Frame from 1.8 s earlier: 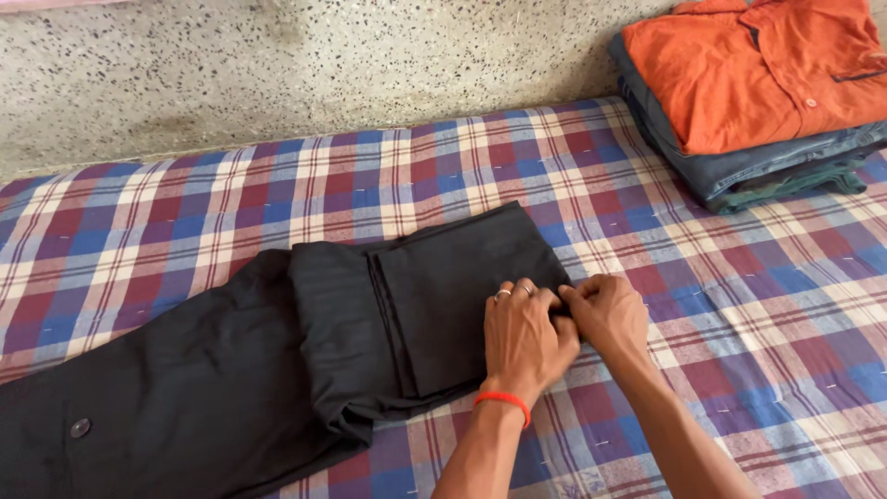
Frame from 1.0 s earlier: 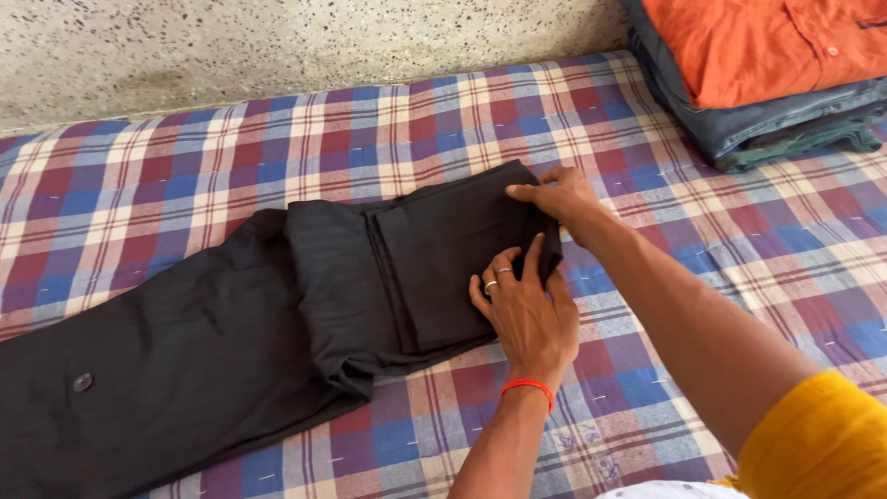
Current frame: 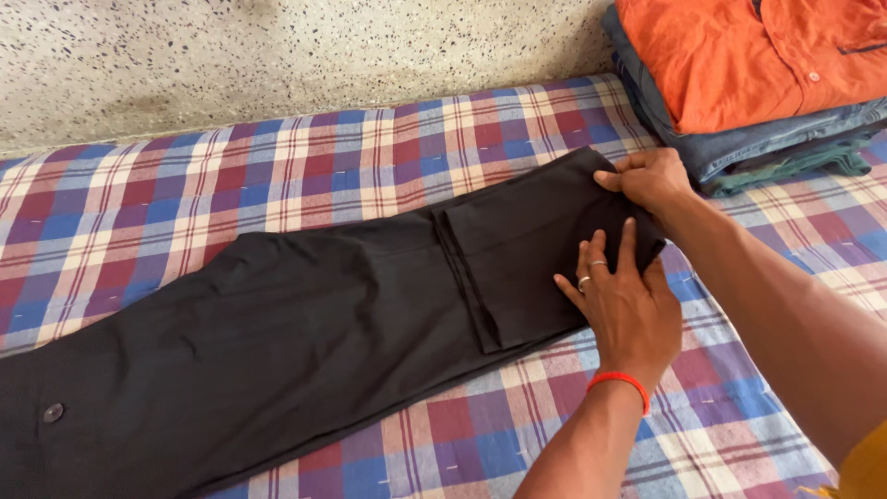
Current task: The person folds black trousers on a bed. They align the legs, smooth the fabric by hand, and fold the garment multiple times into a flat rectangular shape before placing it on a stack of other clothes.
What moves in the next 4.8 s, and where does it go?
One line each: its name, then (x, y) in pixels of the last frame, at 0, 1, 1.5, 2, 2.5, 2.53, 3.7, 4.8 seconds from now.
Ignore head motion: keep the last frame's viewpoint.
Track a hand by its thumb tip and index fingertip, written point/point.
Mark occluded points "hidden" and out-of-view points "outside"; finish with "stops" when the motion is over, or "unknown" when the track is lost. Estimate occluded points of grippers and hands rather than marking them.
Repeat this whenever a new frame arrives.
black trousers: (312, 330) (294, 358) (272, 368) (271, 362) (321, 358) (325, 356) (269, 366) (269, 366)
left hand: (656, 259)/(628, 224) (503, 268)/(494, 245) (401, 374)/(377, 352) (371, 368)/(367, 347) (357, 270)/(344, 243) (358, 268)/(347, 243) (421, 293)/(390, 263) (407, 289)/(373, 248)
right hand: (599, 176)/(609, 181) (457, 132)/(467, 139) (360, 255)/(373, 253) (385, 303)/(382, 294) (351, 418)/(355, 365) (353, 414)/(355, 367) (450, 334)/(453, 313) (439, 304)/(467, 256)

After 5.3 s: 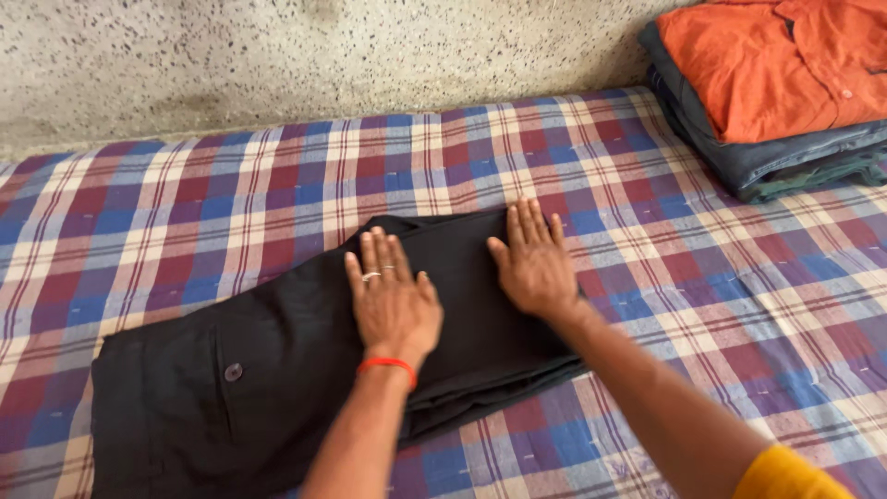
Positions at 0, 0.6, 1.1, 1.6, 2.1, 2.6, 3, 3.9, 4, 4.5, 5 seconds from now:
left hand: (431, 273)/(395, 234) (432, 264)/(404, 227) (416, 262)/(389, 224) (426, 281)/(392, 246) (430, 301)/(398, 264) (425, 312)/(393, 274) (443, 277)/(412, 241) (447, 278)/(415, 247) (453, 284)/(423, 250) (432, 308)/(394, 275) (576, 348)/(541, 296)
right hand: (492, 240)/(516, 202) (493, 227)/(520, 186) (498, 240)/(517, 197) (492, 256)/(520, 211) (505, 292)/(535, 242) (502, 310)/(524, 254) (446, 300)/(448, 244) (472, 274)/(492, 231) (467, 295)/(480, 245) (486, 316)/(506, 267) (537, 265)/(571, 268)

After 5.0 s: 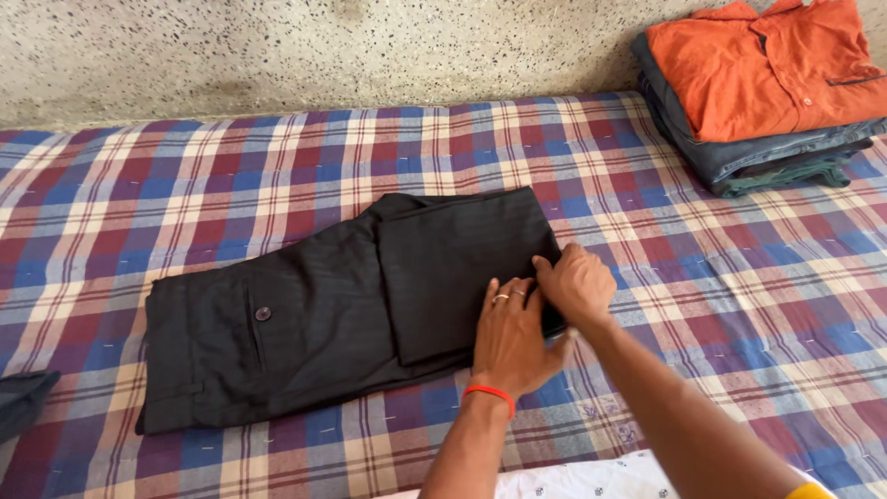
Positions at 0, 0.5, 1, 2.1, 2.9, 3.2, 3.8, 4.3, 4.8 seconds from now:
black trousers: (363, 305) (363, 300) (473, 272) (449, 273) (437, 289) stops
left hand: (567, 332)/(538, 284) (547, 302)/(529, 250) (665, 270)/(635, 216) (394, 358)/(367, 353) (388, 256)/(357, 221) (387, 255)/(356, 230) (378, 240)/(355, 211) (415, 264)/(384, 229) (425, 306)/(396, 265)
right hand: (536, 261)/(567, 264) (517, 215)/(538, 230) (628, 194)/(655, 197) (354, 254)/(367, 240) (404, 259)/(412, 218) (465, 229)/(485, 198) (475, 216)/(493, 183) (478, 251)/(501, 213) (484, 297)/(507, 253)

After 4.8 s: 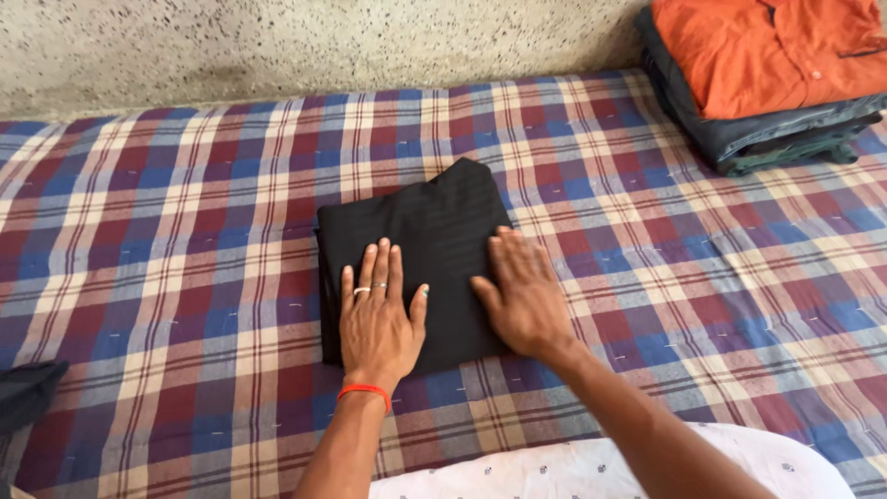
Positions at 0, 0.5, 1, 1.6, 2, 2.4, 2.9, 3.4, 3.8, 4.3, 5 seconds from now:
black trousers: (430, 270) (430, 270) (430, 270) (440, 285) (461, 128) (469, 248) (466, 254) (466, 254) (465, 250) (468, 256) (465, 247)
left hand: (421, 287)/(391, 245) (412, 280)/(385, 238) (374, 228)/(352, 198) (391, 265)/(346, 222) (398, 159)/(362, 108) (418, 330)/(423, 282) (444, 240)/(420, 197) (446, 214)/(409, 196) (442, 230)/(396, 179) (451, 311)/(384, 312) (396, 227)/(375, 190)
right hand: (481, 277)/(505, 233) (468, 275)/(490, 230) (444, 213)/(461, 175) (479, 221)/(500, 196) (543, 98)/(563, 74) (591, 289)/(569, 284) (444, 222)/(448, 185) (474, 226)/(496, 186) (519, 269)/(568, 242) (488, 193)/(472, 165) (502, 269)/(564, 237)

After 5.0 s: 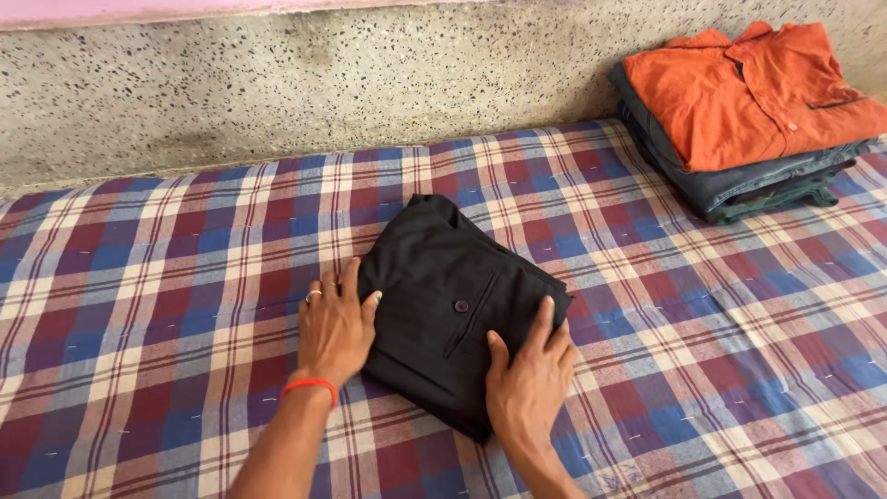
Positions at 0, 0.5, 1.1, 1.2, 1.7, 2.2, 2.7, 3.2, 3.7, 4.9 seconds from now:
black trousers: (450, 316) (438, 312) (514, 233) (572, 186) (714, 84) (731, 81) stops
left hand: (377, 294)/(353, 256) (370, 287)/(325, 267) (450, 241)/(440, 209) (501, 194)/(487, 165) (712, 148)/(688, 122) (642, 193)/(643, 156) (538, 220)/(534, 203) (411, 283)/(405, 261) (279, 350)/(269, 334) (11, 490)/(18, 454)
right hand: (491, 334)/(553, 298) (481, 315)/(543, 312) (574, 207)/(616, 182) (633, 149)/(687, 102) (724, 115)/(747, 66) (660, 159)/(675, 130) (552, 203)/(565, 202) (420, 280)/(429, 272) (286, 347)/(288, 334) (60, 498)/(68, 453)

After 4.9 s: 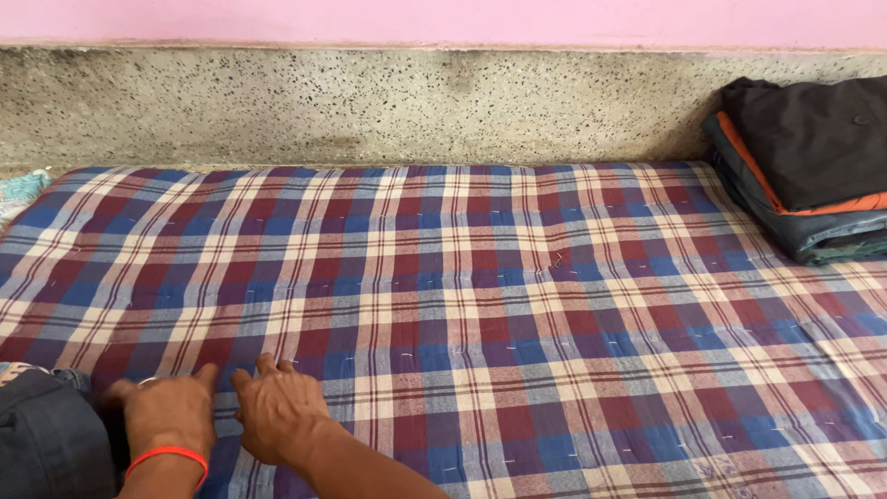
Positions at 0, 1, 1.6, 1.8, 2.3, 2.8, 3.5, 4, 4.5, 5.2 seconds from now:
dark navy trousers: (49, 437) (95, 395) (94, 377) (123, 356) (201, 352) (219, 314) (288, 334) (286, 319) (282, 313) (442, 294)
left hand: (195, 411)/(197, 384) (291, 285)/(287, 272) (286, 276)/(260, 272) (326, 300)/(343, 258) (344, 278)/(359, 241) (362, 211)/(332, 179) (419, 302)/(378, 229) (412, 254)/(402, 208) (409, 341)/(430, 207) (420, 293)/(413, 245)
right hand: (243, 420)/(247, 387) (280, 294)/(284, 278) (304, 271)/(301, 268) (373, 248)/(363, 240) (404, 271)/(402, 240) (378, 311)/(387, 300) (467, 224)/(459, 213) (419, 224)/(469, 223) (472, 213)/(507, 208) (649, 173)/(712, 169)

